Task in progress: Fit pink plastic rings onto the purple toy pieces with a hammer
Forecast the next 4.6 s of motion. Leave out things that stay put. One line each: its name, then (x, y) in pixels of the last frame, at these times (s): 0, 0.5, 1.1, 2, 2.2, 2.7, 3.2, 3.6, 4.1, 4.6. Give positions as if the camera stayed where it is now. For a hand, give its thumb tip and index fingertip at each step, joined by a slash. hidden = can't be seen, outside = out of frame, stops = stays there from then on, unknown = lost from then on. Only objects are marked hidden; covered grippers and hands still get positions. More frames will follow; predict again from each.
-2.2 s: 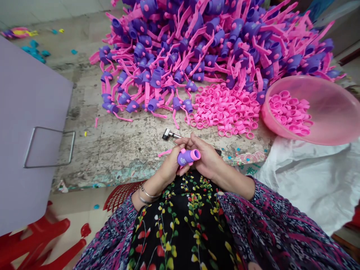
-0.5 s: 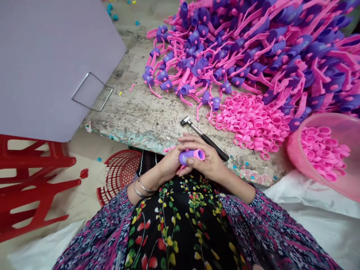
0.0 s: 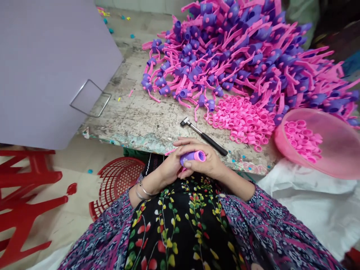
purple toy with pink arms and pink collar: (192, 157) (183, 158) (189, 146) (188, 142) (188, 143) (186, 144) (187, 143) (187, 143) (186, 143) (189, 148)
right hand: (184, 163)/(177, 156) (174, 163)/(169, 156) (182, 139)/(180, 145) (180, 137)/(177, 135) (179, 146)/(177, 136) (188, 145)/(181, 136) (188, 145)/(181, 137) (188, 143)/(182, 137) (187, 142)/(182, 136) (207, 127)/(187, 131)

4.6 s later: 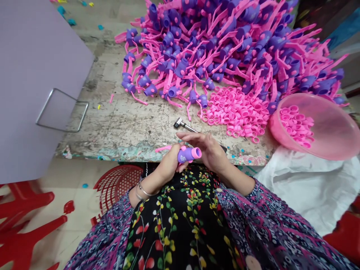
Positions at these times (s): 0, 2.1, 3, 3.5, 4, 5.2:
purple toy with pink arms and pink collar: (188, 154) (155, 128) (156, 125) (158, 129) (160, 126) (226, 137)
small hammer with black handle: (195, 131) (201, 122) (217, 115) (188, 139) (216, 120) (194, 139)
left hand: (183, 143)/(188, 162) (149, 123)/(155, 132) (151, 120)/(156, 131) (155, 121)/(159, 132) (156, 122)/(160, 132) (211, 161)/(205, 138)
right hand: (206, 135)/(183, 141) (202, 143)/(196, 135) (213, 136)/(206, 127) (199, 149)/(194, 141) (210, 143)/(205, 132) (215, 141)/(211, 140)

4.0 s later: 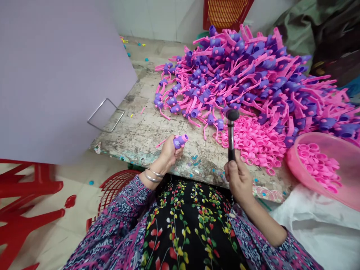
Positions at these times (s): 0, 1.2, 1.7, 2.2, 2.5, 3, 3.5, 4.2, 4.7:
purple toy with pink arms and pink collar: (180, 141) (240, 162) outside hidden hidden hidden hidden hidden hidden
small hammer with black handle: (231, 144) (212, 157) stops
purple toy with pink arms: (211, 119) (211, 119) (211, 119) (211, 119) (211, 119) (209, 130) (194, 144) (192, 152) (195, 159)
left hand: (176, 137)/(179, 146) (224, 182)/(219, 159) (214, 170)/(215, 168) (210, 173)/(212, 175) (205, 170)/(208, 170) (198, 151)/(200, 150) (204, 153)/(195, 137) (188, 148)/(193, 152) (191, 155)/(197, 155)
right hand: (224, 164)/(219, 153) (230, 163)/(226, 162) (333, 239)/(357, 259) (274, 193)/(272, 192) (221, 139)/(221, 140) (218, 139)/(220, 142) (204, 160)/(204, 167) (224, 146)/(226, 141) (222, 149)/(222, 144)

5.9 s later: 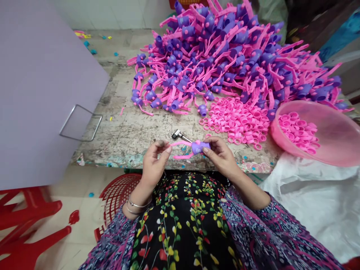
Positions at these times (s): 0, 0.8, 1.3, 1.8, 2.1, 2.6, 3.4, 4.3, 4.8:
purple toy with pink arms: (198, 148) (187, 160) (180, 160) (177, 155) (175, 153) (179, 161) (176, 160) (182, 163) (184, 162)
pink plastic ring: (208, 136) (208, 136) (208, 136) (208, 136) (198, 143) (194, 152) (196, 149) (195, 155) (194, 157)
left hand: (171, 149)/(169, 144) (185, 157)/(191, 155) (177, 146)/(185, 169) (173, 140)/(191, 154) (171, 140)/(188, 152) (173, 146)/(190, 153) (172, 144)/(190, 160) (179, 149)/(189, 171) (179, 150)/(185, 171)
right hand: (203, 149)/(204, 143) (191, 161)/(188, 155) (184, 164)/(181, 154) (207, 139)/(208, 135) (197, 146)/(198, 142) (193, 158)/(191, 152) (198, 150)/(196, 145) (198, 156)/(194, 151) (196, 158)/(193, 153)

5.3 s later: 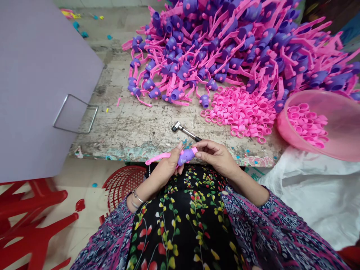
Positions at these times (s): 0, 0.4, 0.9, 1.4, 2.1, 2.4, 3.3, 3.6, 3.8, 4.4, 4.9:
purple toy with pink arms: (185, 156) (185, 156) (181, 160) (181, 160) (178, 159) stops
pink plastic ring: (195, 151) (194, 151) (193, 155) (192, 154) (188, 153) (186, 154) (186, 153) (187, 157) stops
right hand: (195, 154)/(193, 148) (193, 155)/(192, 149) (190, 160)/(188, 152) (188, 159)/(187, 153) (186, 159)/(182, 150) (184, 159)/(182, 151) (184, 159)/(184, 152) (188, 163)/(179, 151) (189, 162)/(177, 151) stops

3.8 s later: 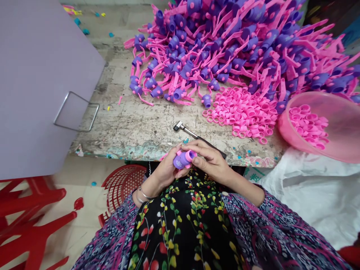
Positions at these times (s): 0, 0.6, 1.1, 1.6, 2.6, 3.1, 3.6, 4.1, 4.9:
purple toy with pink arms: (181, 160) (180, 160) (180, 160) (180, 159) (187, 159) (193, 159) (194, 160) (191, 157) (195, 167)
pink plastic ring: (191, 155) (190, 155) (190, 155) (189, 154) (198, 155) (203, 157) (203, 158) (198, 155) (204, 168)
left hand: (181, 143)/(186, 167) (180, 142)/(186, 163) (180, 142)/(186, 163) (180, 142)/(186, 164) (184, 142)/(190, 161) (191, 144)/(192, 158) (191, 148)/(195, 154) (187, 146)/(190, 152) (193, 154)/(194, 165)
right hand: (192, 161)/(181, 150) (189, 161)/(179, 152) (190, 161)/(179, 152) (190, 160)/(179, 150) (201, 134)/(188, 139) (204, 122)/(185, 135) (203, 125)/(185, 137) (196, 125)/(183, 137) (200, 139)/(186, 146)

